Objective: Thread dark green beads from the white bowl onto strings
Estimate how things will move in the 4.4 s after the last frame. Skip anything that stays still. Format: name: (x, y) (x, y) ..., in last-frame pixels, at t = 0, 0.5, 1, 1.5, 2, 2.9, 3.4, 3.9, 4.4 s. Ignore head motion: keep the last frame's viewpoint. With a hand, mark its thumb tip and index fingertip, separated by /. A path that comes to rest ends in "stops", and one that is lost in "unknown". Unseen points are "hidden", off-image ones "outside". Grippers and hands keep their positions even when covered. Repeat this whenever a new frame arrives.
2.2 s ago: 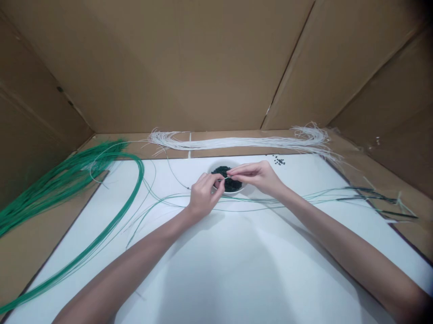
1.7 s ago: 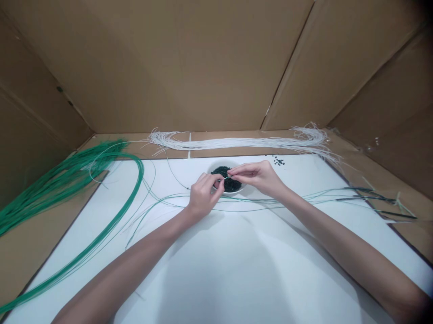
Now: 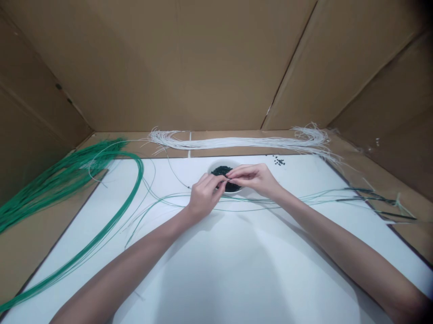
right hand: (233, 182)/(229, 179) (233, 182)/(229, 183) (233, 180)/(229, 182) (234, 179)/(227, 175) (234, 179)/(230, 164) (234, 179)/(231, 168) (232, 181)/(229, 171) (233, 181)/(229, 174) (231, 181)/(229, 180)

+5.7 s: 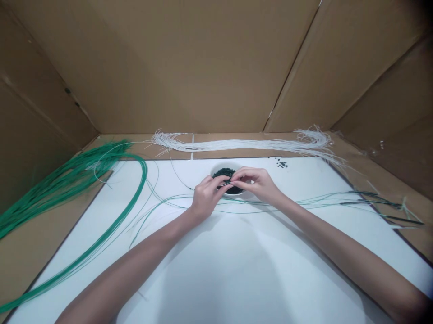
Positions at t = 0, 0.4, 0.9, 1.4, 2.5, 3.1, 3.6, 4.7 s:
thin white string with threaded beads: (189, 187) (191, 186) (216, 177) (219, 176) (182, 192) (182, 186) (187, 181) (181, 186)
left hand: (229, 187)/(229, 180) (228, 187)/(228, 184) (219, 172)/(222, 170) (227, 176)/(229, 171) (208, 168)/(204, 171) (204, 156)/(200, 159) (211, 165)/(210, 169) (209, 174)/(211, 174)
right hand: (235, 182)/(233, 184) (239, 178)/(238, 182) (242, 170)/(242, 174) (242, 171)/(241, 175) (239, 177)/(232, 175) (247, 174)/(237, 170) (245, 175)/(236, 173) (225, 166)/(225, 170)

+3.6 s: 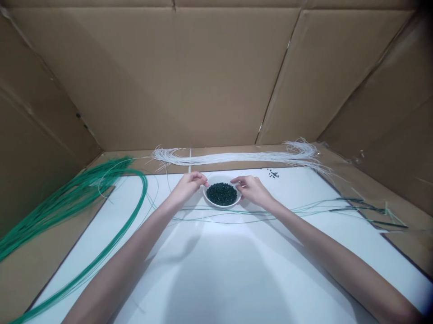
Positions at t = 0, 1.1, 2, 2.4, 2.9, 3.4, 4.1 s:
left hand: (207, 178)/(206, 181) (205, 187)/(208, 187) (207, 187)/(210, 187) (209, 188)/(212, 188) (212, 189)/(214, 188) (213, 191)/(216, 189) (215, 192)/(218, 190)
right hand: (239, 186)/(231, 184) (221, 178)/(221, 182) (230, 192)/(227, 191) (223, 193)/(220, 195) (225, 186)/(221, 185) (226, 185)/(223, 183) (225, 190)/(224, 187)

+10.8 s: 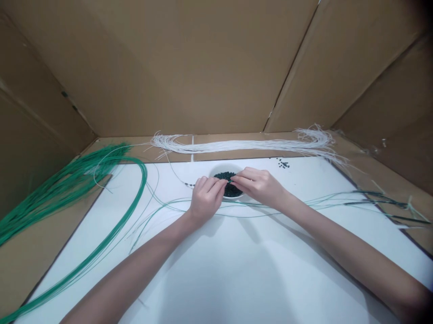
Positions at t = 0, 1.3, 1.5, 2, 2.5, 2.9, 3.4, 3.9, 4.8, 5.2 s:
left hand: (223, 187)/(227, 183) (223, 186)/(227, 182) (223, 186)/(227, 182) (224, 185)/(227, 182) (227, 186)/(229, 183) (228, 185)/(230, 181) (227, 182)/(232, 177) (229, 185)/(233, 179) (224, 177)/(227, 177) (226, 177)/(228, 176)
right hand: (236, 183)/(234, 183) (236, 183)/(232, 182) (236, 183)/(232, 183) (237, 183)/(235, 184) (235, 184)/(233, 184) (236, 184)/(233, 182) (237, 183)/(235, 183) (238, 183)/(234, 185) (239, 175)/(233, 169) (241, 176)/(236, 171)

